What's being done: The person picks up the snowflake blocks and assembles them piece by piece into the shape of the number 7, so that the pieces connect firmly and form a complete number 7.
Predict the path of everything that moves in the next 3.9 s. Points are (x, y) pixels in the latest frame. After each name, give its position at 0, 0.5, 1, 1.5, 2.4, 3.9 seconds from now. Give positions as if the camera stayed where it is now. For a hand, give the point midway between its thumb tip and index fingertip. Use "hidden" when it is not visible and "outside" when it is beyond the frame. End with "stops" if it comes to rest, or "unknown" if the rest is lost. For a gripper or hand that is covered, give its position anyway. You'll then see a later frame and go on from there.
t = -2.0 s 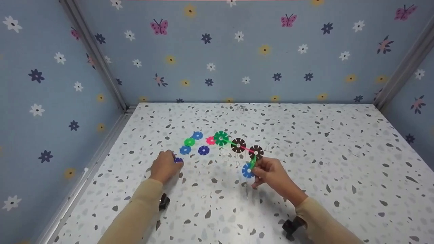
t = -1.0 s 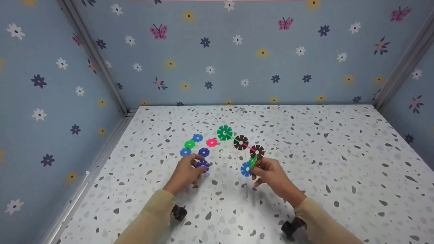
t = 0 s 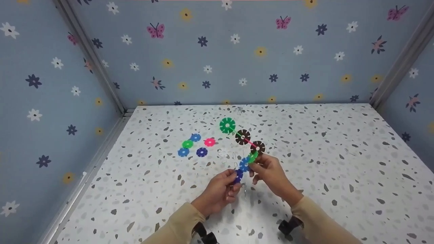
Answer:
dark blue snowflake block: (237, 176) (239, 175) (242, 174) (241, 174) (245, 174) (245, 166)
dark blue snowflake block: (201, 152) (201, 152) (201, 152) (201, 152) (203, 151) (234, 174)
left hand: (233, 170) (233, 170) (234, 170) (235, 168) (197, 147) (230, 174)

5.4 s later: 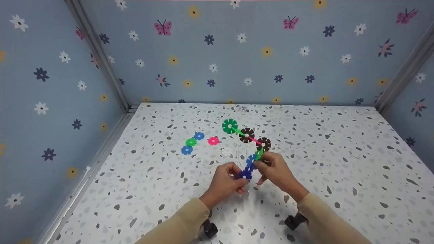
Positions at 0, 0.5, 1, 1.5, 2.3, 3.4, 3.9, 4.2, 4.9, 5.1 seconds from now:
multicolored snowflake block chain: (263, 144) (273, 141) (273, 142) (274, 141) (286, 138) (287, 141) (289, 140) (286, 135) (278, 125) (274, 127)
dark blue snowflake block: (250, 168) (255, 163) (256, 163) (256, 162) (260, 149) (261, 154) stops
dark blue snowflake block: (245, 176) (249, 170) (249, 170) (250, 168) (252, 152) (251, 159) (252, 157) (252, 156) (256, 158) (255, 160)
white snowflake block: (225, 153) (225, 153) (225, 153) (226, 152) (237, 157) (242, 163) (244, 162) (245, 161) (251, 167) (251, 170)
left hand: (240, 175) (226, 159) (223, 148) (224, 149) (232, 161) (238, 162) (241, 160) (240, 160) (203, 148) (184, 144)
right hand: (248, 160) (255, 155) (257, 157) (257, 155) (263, 146) (246, 159) (246, 160) (243, 159) (252, 161) (252, 163)

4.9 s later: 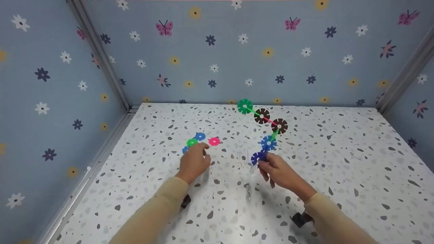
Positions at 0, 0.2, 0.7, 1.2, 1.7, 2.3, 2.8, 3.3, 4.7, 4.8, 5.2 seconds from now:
multicolored snowflake block chain: (279, 126) (276, 128) (275, 127) (276, 126) (284, 124) (287, 124) (289, 124) (287, 128) stops
light blue snowflake block: (186, 150) (186, 150) (189, 150) (206, 155) (236, 170) (246, 173) (247, 174) (248, 173) (251, 173) stops
left hand: (204, 148) (185, 144) (185, 148) (201, 151) (230, 168) (240, 172) (240, 173) (242, 173) (212, 142) (210, 139) (209, 137)

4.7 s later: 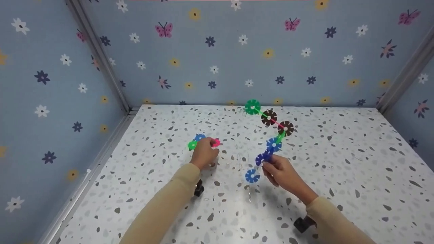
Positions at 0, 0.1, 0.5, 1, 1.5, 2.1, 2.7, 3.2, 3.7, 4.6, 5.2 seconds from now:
multicolored snowflake block chain: (285, 128) (286, 128) (285, 130) (290, 130) (295, 130) (301, 129) (297, 130) (297, 129) (302, 127) (298, 119) (301, 122)
dark blue snowflake block: (269, 154) (268, 154) (269, 155) (271, 154) (275, 151) (278, 146) (274, 147) (275, 147) (278, 145) (276, 141) (279, 145)
dark blue snowflake block: (262, 160) (262, 160) (263, 161) (264, 160) (268, 156) (269, 151) (266, 152) (267, 153) (270, 152) (268, 148) (272, 152)
white snowflake block: (258, 168) (258, 168) (258, 169) (259, 167) (261, 164) (262, 157) (259, 158) (259, 160) (263, 159) (261, 155) (266, 158)
light blue snowflake block: (252, 176) (252, 176) (252, 177) (253, 175) (254, 171) (253, 162) (251, 165) (252, 166) (255, 165) (254, 162) (258, 165)
pink snowflake block: (215, 143) (215, 143) (215, 141) (217, 143) (234, 159) (239, 172) (241, 172) (243, 174) (247, 171) (246, 170) (251, 173)
left hand: (213, 143) (210, 141) (209, 139) (212, 140) (227, 155) (234, 172) (236, 172) (240, 173) (241, 171) (242, 169) (230, 168)
right hand: (257, 162) (258, 163) (258, 164) (259, 162) (262, 158) (262, 154) (259, 155) (260, 157) (254, 166) (250, 164) (252, 169)

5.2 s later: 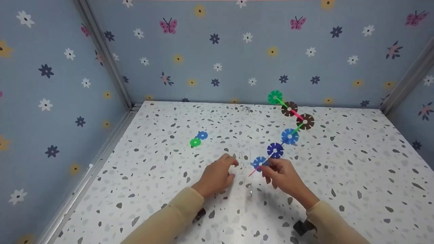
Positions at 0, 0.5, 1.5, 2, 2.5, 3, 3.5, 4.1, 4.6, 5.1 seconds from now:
bright green snowflake block: (195, 142) (197, 141) (197, 141) (214, 153) (237, 172) (241, 174) (242, 175) (244, 173) stops
left hand: (232, 166) (194, 138) (192, 139) (209, 149) (232, 169) (238, 171) (238, 171) (243, 167) (243, 164) (246, 165)

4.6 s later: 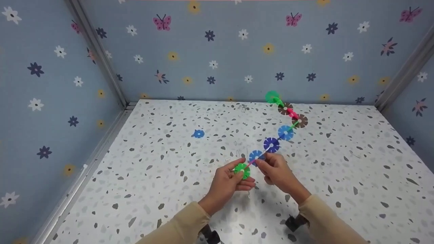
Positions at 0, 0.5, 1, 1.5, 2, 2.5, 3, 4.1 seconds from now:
multicolored snowflake block chain: (300, 121) (301, 123) (309, 124) (308, 123) (306, 123) (307, 124) (314, 125) (316, 125)
dark blue snowflake block: (279, 138) (281, 140) (287, 139) (286, 139) (284, 140) (285, 140) (290, 139) (292, 137)
dark blue snowflake block: (271, 145) (273, 146) (280, 145) (278, 145) (276, 146) (277, 146) (281, 144) (283, 142)
white snowflake block: (264, 151) (266, 152) (272, 150) (271, 151) (269, 151) (270, 152) (273, 150) (274, 148)
light blue snowflake block: (256, 157) (258, 158) (264, 155) (262, 155) (260, 157) (261, 157) (264, 154) (265, 152)
pink snowflake block: (250, 164) (251, 164) (257, 161) (255, 163) (253, 164) (254, 164) (256, 160) (256, 158)
bright green snowflake block: (242, 171) (244, 171) (248, 167) (247, 168) (245, 169) (246, 169) (247, 165) (248, 162)
light blue snowflake block: (199, 134) (199, 134) (199, 134) (199, 133) (200, 132) (212, 141) (228, 165) (237, 170)
left hand: (241, 162) (243, 163) (220, 149) (195, 129) (195, 130) (209, 138) (227, 165) (231, 169)

